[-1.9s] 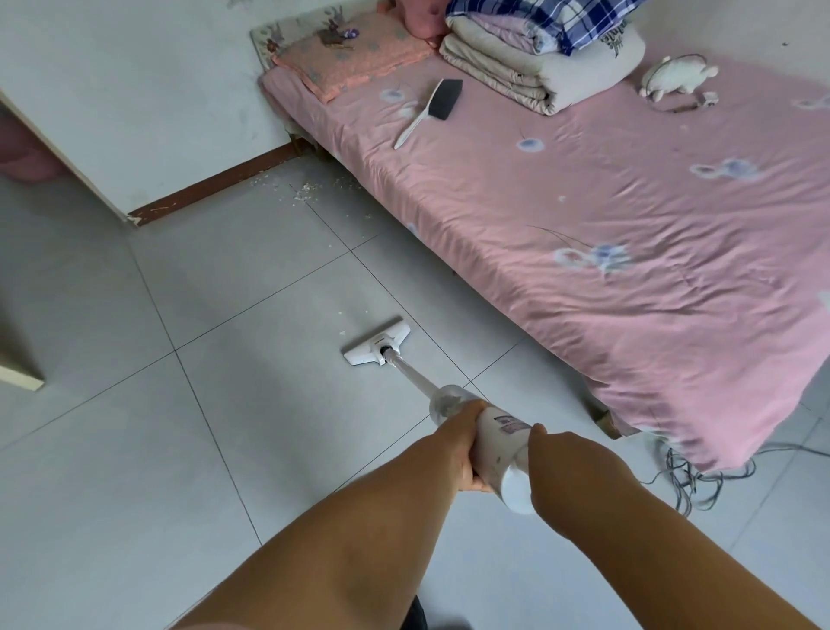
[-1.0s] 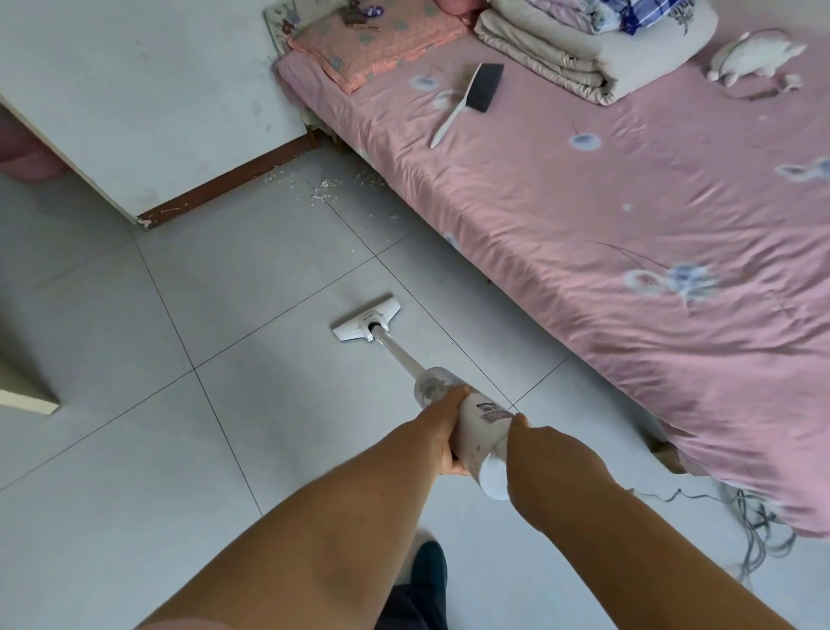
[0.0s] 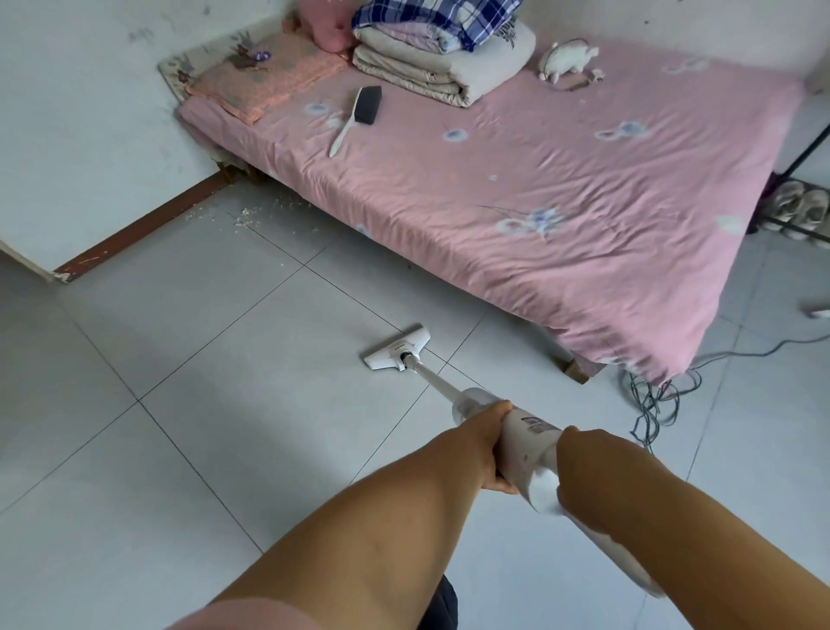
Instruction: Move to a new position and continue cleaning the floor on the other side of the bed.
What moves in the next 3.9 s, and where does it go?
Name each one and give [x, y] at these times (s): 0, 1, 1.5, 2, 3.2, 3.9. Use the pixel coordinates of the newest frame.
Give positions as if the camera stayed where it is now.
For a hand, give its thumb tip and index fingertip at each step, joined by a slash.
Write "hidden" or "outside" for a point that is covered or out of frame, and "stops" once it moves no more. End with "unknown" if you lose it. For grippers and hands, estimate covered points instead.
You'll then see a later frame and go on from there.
white stick vacuum cleaner: [514, 433] [449, 291] [412, 262] [371, 263] [296, 237] [283, 245]
left hand: [517, 404]/[525, 438] [457, 278]/[461, 311] [420, 249]/[428, 282] [378, 253]/[388, 282] [307, 226]/[314, 255] [297, 237]/[297, 256]
right hand: [575, 473]/[563, 451] [465, 300]/[486, 283] [421, 266]/[439, 241] [383, 262]/[391, 264] [302, 251]/[317, 226] [280, 265]/[295, 241]

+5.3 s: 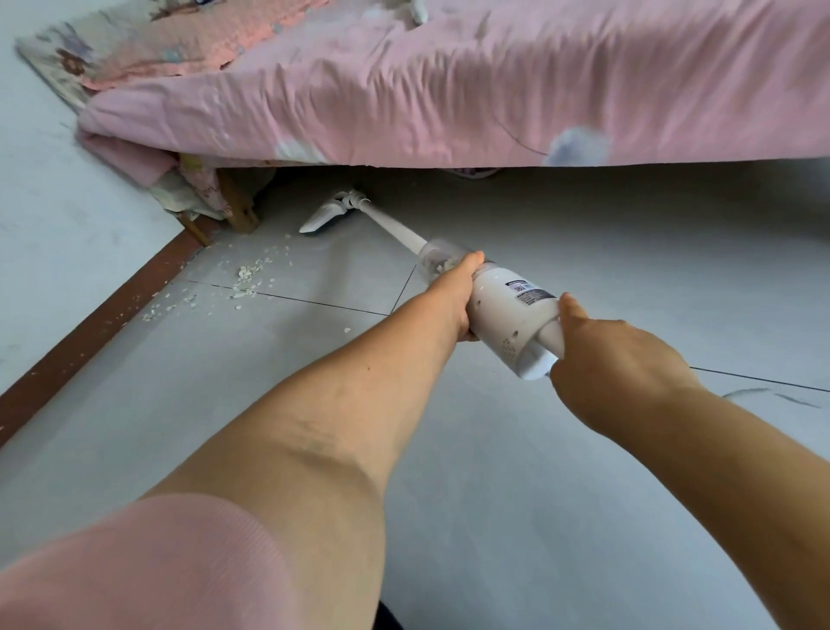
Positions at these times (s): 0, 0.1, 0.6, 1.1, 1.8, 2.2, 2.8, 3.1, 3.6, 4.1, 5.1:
white stick vacuum cleaner: [490, 290] [496, 291] [541, 290] [462, 291] [451, 294] [430, 296] [430, 308] [463, 304] [394, 290] [435, 306] [826, 383]
left hand: [493, 253]/[481, 282] [500, 253]/[488, 280] [546, 249]/[533, 274] [469, 249]/[458, 276] [456, 260]/[452, 285] [436, 260]/[434, 285] [434, 260]/[434, 301] [471, 259]/[468, 296] [400, 253]/[403, 282] [439, 268]/[435, 301] [790, 304]/[759, 347]
right hand: [579, 351]/[569, 276] [582, 354]/[578, 279] [646, 361]/[632, 303] [544, 338]/[528, 274] [533, 335]/[517, 274] [506, 340]/[489, 276] [512, 354]/[499, 309] [535, 353]/[529, 291] [448, 328]/[441, 271] [519, 338]/[502, 271] outside

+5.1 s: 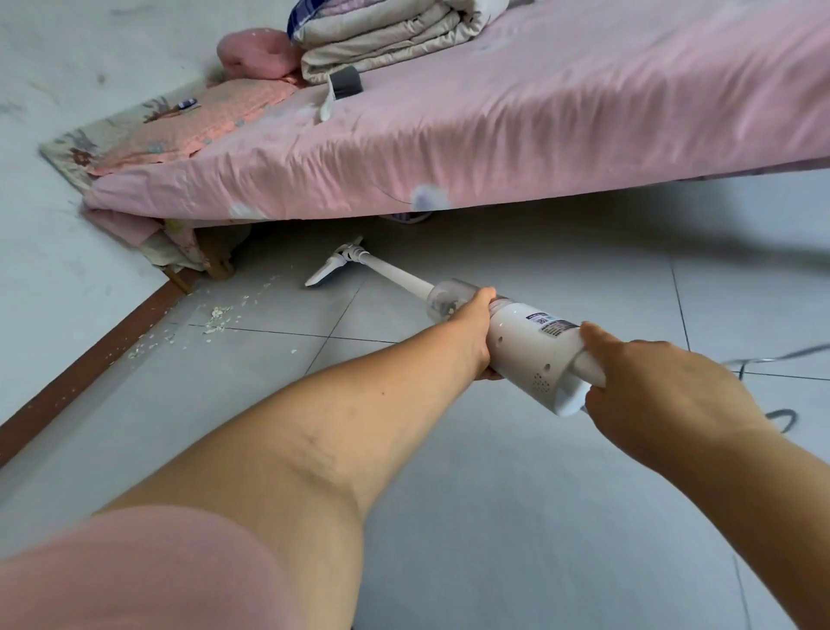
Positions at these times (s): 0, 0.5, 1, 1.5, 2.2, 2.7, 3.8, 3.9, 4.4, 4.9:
white stick vacuum cleaner: [506, 330] [523, 328] [464, 312] [371, 300] [388, 302] [441, 320] [348, 290] [340, 294] [330, 302] [351, 297]
left hand: [506, 288]/[504, 319] [520, 288]/[524, 319] [466, 280]/[471, 306] [377, 271]/[383, 295] [396, 276]/[400, 297] [446, 287]/[447, 309] [357, 263]/[365, 289] [348, 266]/[356, 292] [337, 272]/[344, 298] [362, 264]/[362, 291]
right hand: [599, 364]/[576, 294] [612, 368]/[592, 298] [522, 339]/[509, 286] [412, 313]/[400, 269] [439, 313]/[421, 268] [503, 343]/[483, 293] [378, 309]/[367, 268] [370, 312]/[358, 271] [363, 314]/[350, 271] [384, 317]/[375, 271]

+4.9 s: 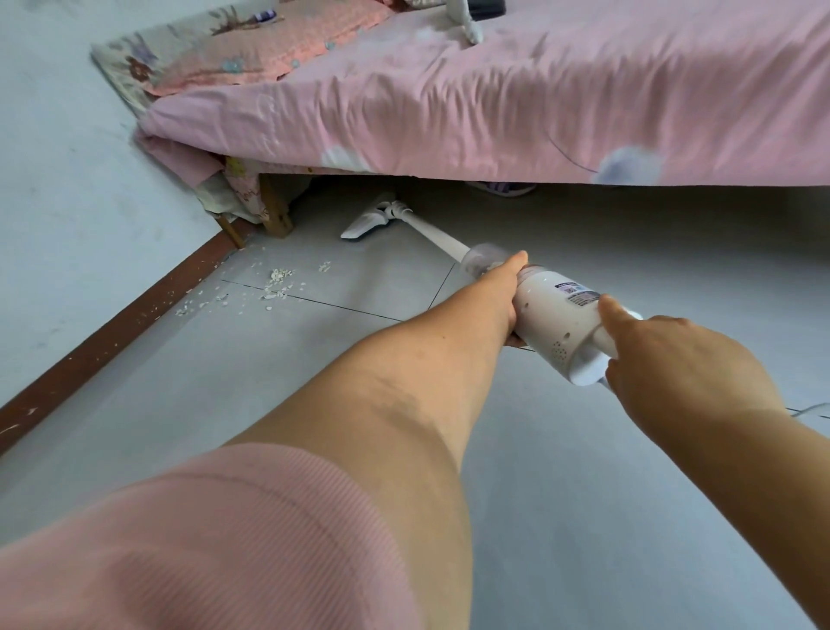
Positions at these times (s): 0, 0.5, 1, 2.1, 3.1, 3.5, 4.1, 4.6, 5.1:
white stick vacuum cleaner: [534, 297] [449, 298] [504, 302] [441, 293] [589, 307] [651, 306] hidden hidden outside
left hand: [542, 251]/[532, 287] [455, 258]/[449, 295] [512, 256]/[500, 292] [447, 266]/[445, 287] [583, 270]/[575, 303] [627, 269]/[613, 312] outside unknown
right hand: [622, 343]/[609, 270] [513, 332]/[498, 271] [578, 347]/[570, 279] [495, 331]/[488, 271] [696, 374]/[678, 294] outside/[799, 283] unknown

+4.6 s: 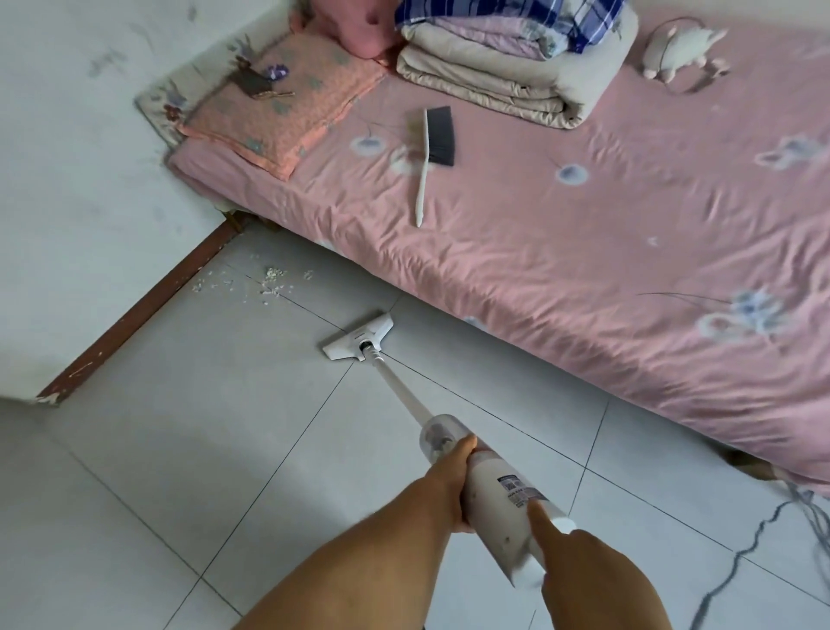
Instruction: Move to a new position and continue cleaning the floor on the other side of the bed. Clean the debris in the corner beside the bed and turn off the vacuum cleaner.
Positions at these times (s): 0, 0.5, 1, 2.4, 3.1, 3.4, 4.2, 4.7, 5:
white stick vacuum cleaner: [482, 478] [411, 380] [392, 302] [288, 244] [290, 239] [298, 251] [362, 298] [315, 286] [288, 277]
left hand: [486, 434]/[487, 473] [418, 351]/[418, 389] [390, 282]/[397, 310] [293, 232]/[299, 253] [294, 227]/[299, 250] [301, 237]/[306, 261] [364, 278]/[370, 307] [320, 272]/[327, 296] [293, 265]/[299, 290]
right hand: [534, 553]/[510, 474] [442, 411]/[435, 358] [429, 304]/[412, 269] [307, 248]/[299, 218] [312, 242]/[303, 213] [319, 255]/[312, 226] [401, 296]/[380, 268] [350, 286]/[330, 259] [317, 277]/[299, 250]

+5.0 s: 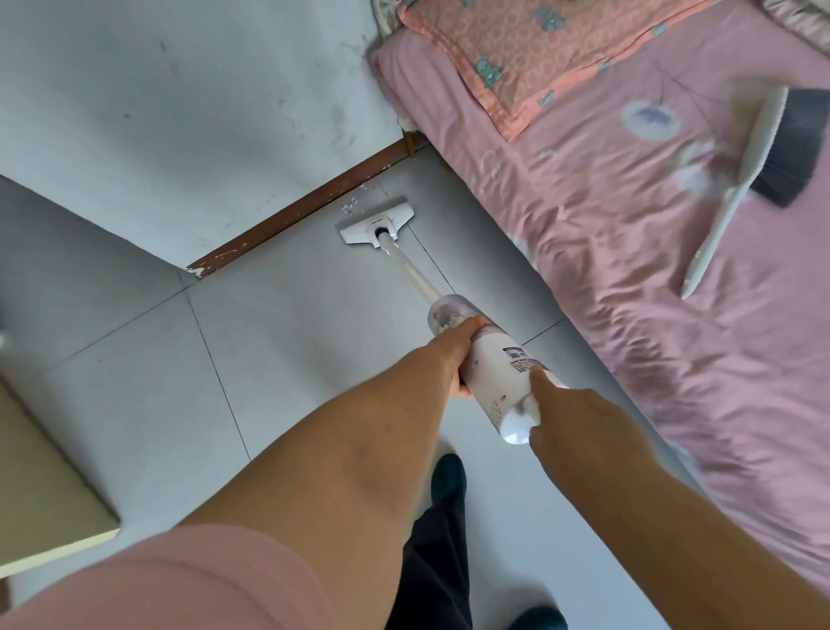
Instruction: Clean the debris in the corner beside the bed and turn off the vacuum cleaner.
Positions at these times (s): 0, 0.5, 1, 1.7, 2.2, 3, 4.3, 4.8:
white stick vacuum cleaner: [486, 351] [466, 301] [459, 279] [484, 336] [463, 305] [459, 298] [542, 628] outside
left hand: [494, 319]/[483, 346] [473, 276]/[464, 304] [462, 256]/[459, 281] [489, 307]/[481, 331] [468, 279]/[462, 306] [464, 277]/[459, 299] [551, 557]/[534, 573] outside
right hand: [546, 414]/[531, 345] [507, 352]/[508, 294] [497, 325]/[500, 270] [527, 392]/[530, 334] [501, 349]/[505, 298] [496, 347]/[502, 293] outside outside

